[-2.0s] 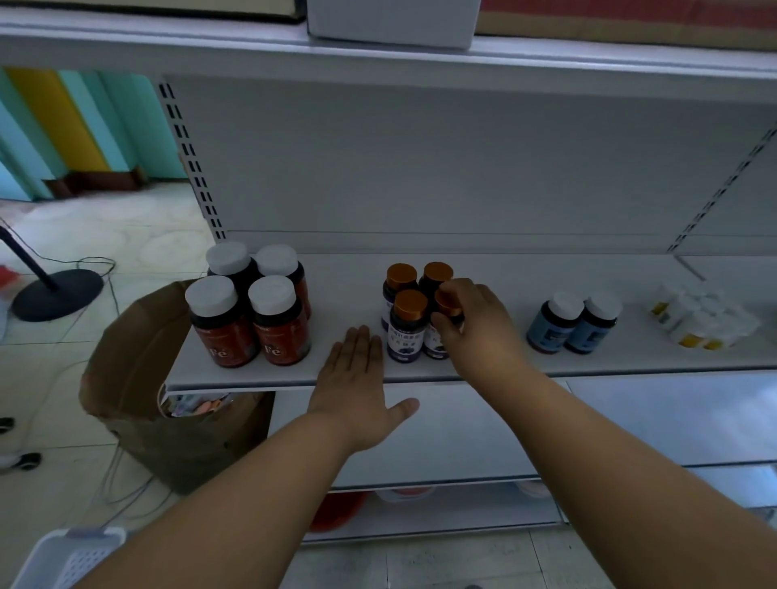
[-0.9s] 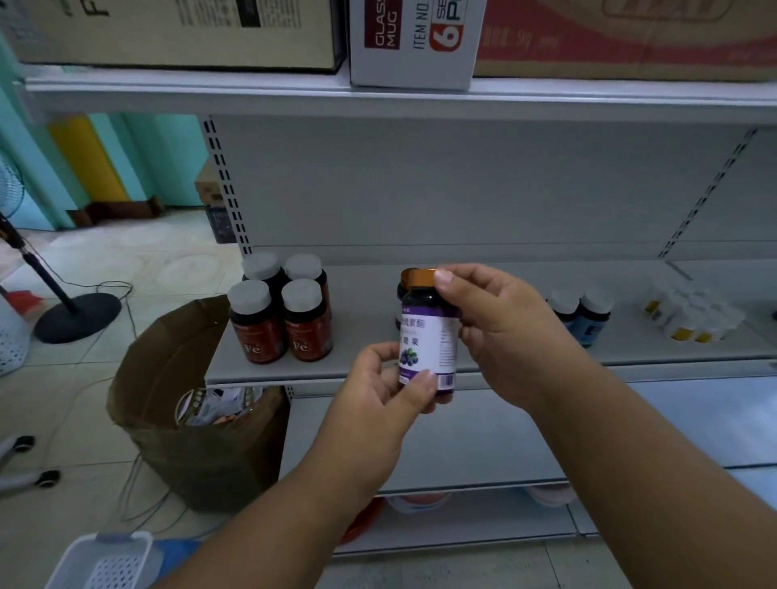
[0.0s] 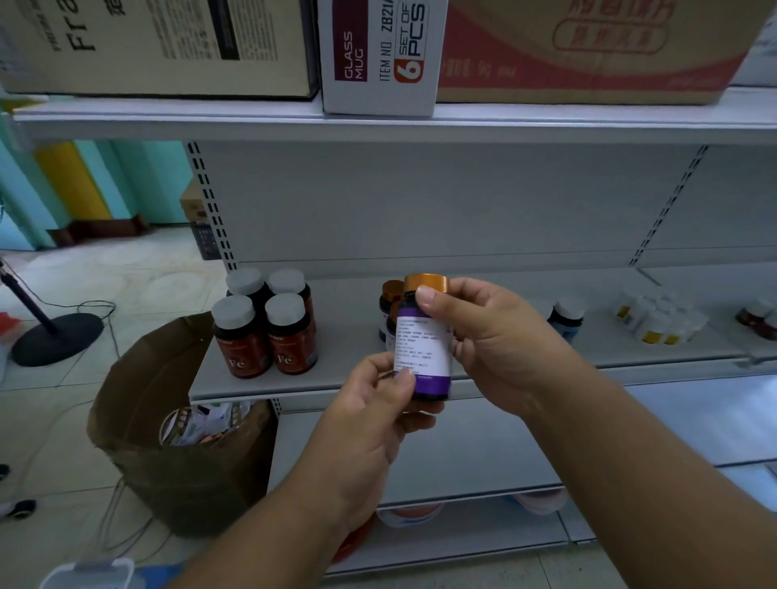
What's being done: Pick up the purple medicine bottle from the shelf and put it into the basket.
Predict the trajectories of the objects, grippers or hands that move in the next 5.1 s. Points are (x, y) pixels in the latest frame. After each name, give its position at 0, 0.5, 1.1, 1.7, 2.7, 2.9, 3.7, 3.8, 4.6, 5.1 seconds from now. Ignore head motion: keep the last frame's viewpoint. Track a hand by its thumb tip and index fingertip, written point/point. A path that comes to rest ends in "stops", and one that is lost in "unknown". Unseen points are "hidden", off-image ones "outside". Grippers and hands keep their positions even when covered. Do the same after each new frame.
purple medicine bottle with orange cap: (424, 339) (423, 336) (435, 311) (462, 359) (437, 327) (435, 337) stops
purple medicine bottle with orange cap: (390, 307) (390, 307) (390, 307) (390, 307) (390, 307) (390, 307) (391, 273) (396, 294) (405, 352) (400, 351)
left hand: (408, 375)/(421, 359) (441, 386)/(424, 346) (427, 321)/(432, 265) (465, 336)/(475, 377) (419, 387)/(377, 341) (416, 393)/(377, 342) (388, 356)/(361, 322) (385, 354)/(357, 312) (418, 382)/(400, 365) (382, 378)/(404, 360)
right hand: (422, 297)/(413, 299) (418, 309)/(429, 289) (429, 338)/(454, 285) (447, 302)/(441, 345) (423, 308)/(429, 287) (397, 277)/(405, 256) (404, 256)/(404, 238) (411, 258)/(409, 243) (421, 297)/(412, 299) (414, 302)/(409, 295)

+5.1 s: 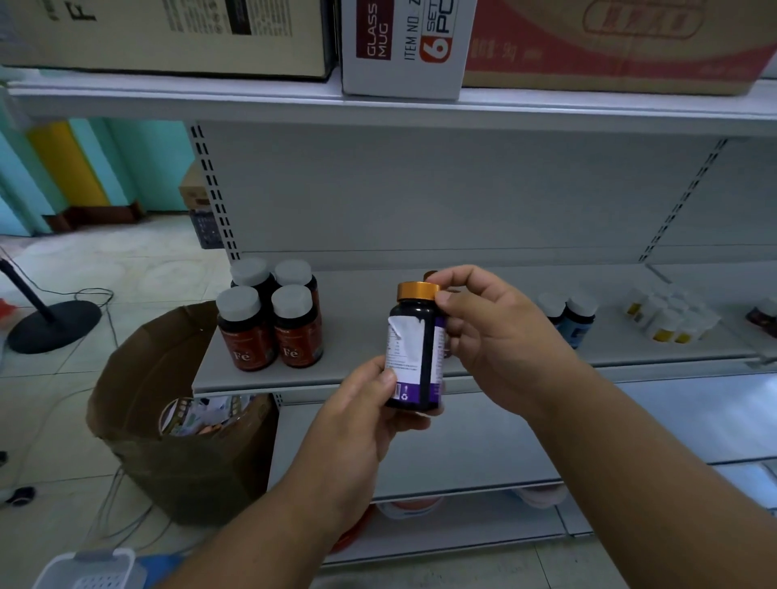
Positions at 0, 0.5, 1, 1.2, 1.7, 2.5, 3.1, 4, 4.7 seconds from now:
purple medicine bottle with orange cap: (415, 347) (416, 344) (416, 345) (410, 351) (446, 334) (558, 413) (213, 574) outside outside
left hand: (397, 376)/(418, 357) (400, 384)/(413, 358) (389, 369)/(423, 364) (420, 379)/(421, 367) (435, 360)/(443, 301) (582, 416)/(579, 434) outside/(231, 544) outside outside
right hand: (431, 297)/(426, 289) (426, 292)/(412, 285) (434, 301)/(425, 292) (427, 305)/(419, 291) (455, 368)/(462, 310) (533, 348)/(499, 381) (201, 588)/(182, 525) outside outside

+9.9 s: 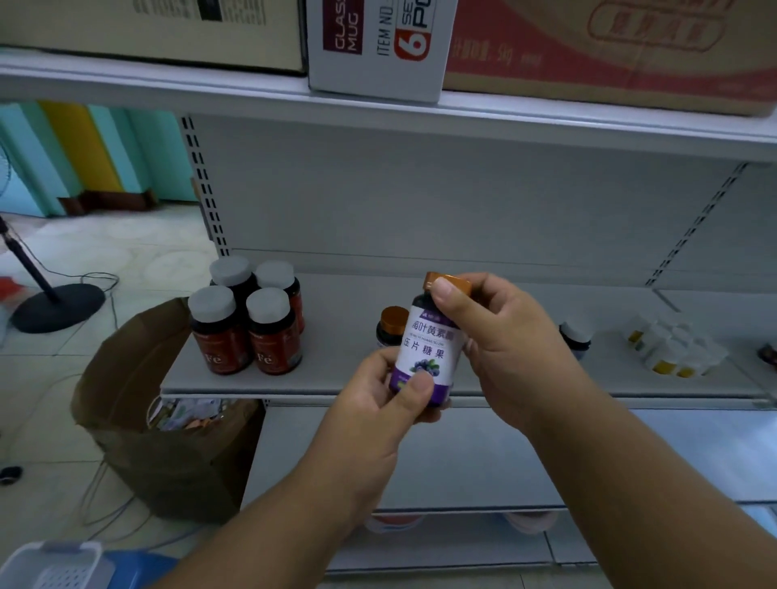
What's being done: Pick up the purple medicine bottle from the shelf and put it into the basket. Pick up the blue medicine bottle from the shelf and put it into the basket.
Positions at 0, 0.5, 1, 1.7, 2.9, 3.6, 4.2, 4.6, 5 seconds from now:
purple medicine bottle with orange cap: (432, 340) (393, 314) (314, 488) outside outside outside hidden hidden hidden
left hand: (432, 374)/(430, 352) (383, 311)/(377, 251) (304, 466)/(352, 478) outside outside outside (642, 548)/(612, 490) (546, 408)/(526, 380) (548, 401)/(500, 350)
right hand: (437, 289)/(433, 288) (387, 345)/(398, 292) (259, 442)/(271, 486) outside outside outside (738, 575)/(722, 483) (602, 377)/(601, 340) (538, 336)/(536, 314)

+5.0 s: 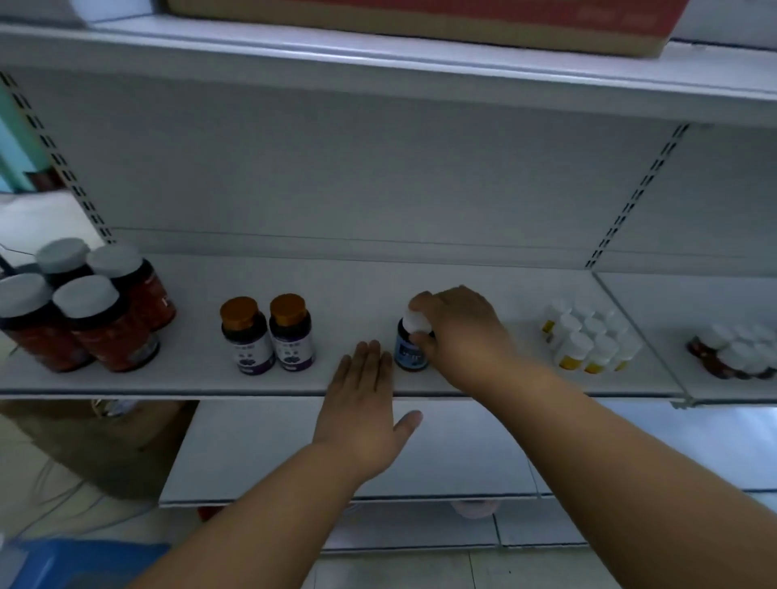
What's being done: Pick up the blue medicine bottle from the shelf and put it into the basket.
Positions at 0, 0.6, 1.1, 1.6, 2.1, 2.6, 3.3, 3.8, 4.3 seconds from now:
blue medicine bottle with white cap: (413, 341) (487, 320) (482, 343) (468, 355) (455, 346) (447, 318) (458, 334) (426, 327) (411, 340)
right hand: (413, 330)/(417, 304) (505, 267)/(454, 282) (503, 289)/(438, 316) (482, 314)/(415, 327) (469, 316)/(426, 321) (428, 330)/(446, 281) (457, 287)/(420, 317) (427, 332)/(427, 294) (421, 341)/(430, 283)

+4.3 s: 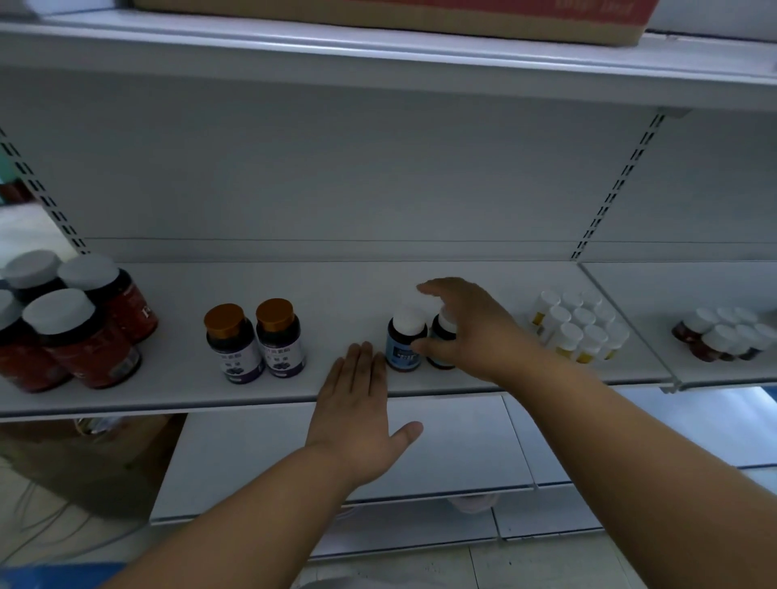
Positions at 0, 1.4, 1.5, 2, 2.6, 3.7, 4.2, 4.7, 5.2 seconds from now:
blue medicine bottle with white cap: (444, 339) (458, 329) (472, 329) (453, 325) (457, 314) (449, 352) (310, 463) outside outside
left hand: (421, 415)/(379, 343) (420, 413)/(379, 342) (421, 416)/(380, 343) (421, 410)/(379, 342) (421, 410)/(379, 342) (423, 413)/(380, 342) (334, 492)/(264, 436) outside outside
right hand: (414, 341)/(420, 282) (481, 301)/(412, 302) (480, 308)/(413, 302) (445, 310)/(420, 306) (427, 313)/(439, 285) (457, 308)/(442, 315) (310, 455)/(292, 396) outside outside

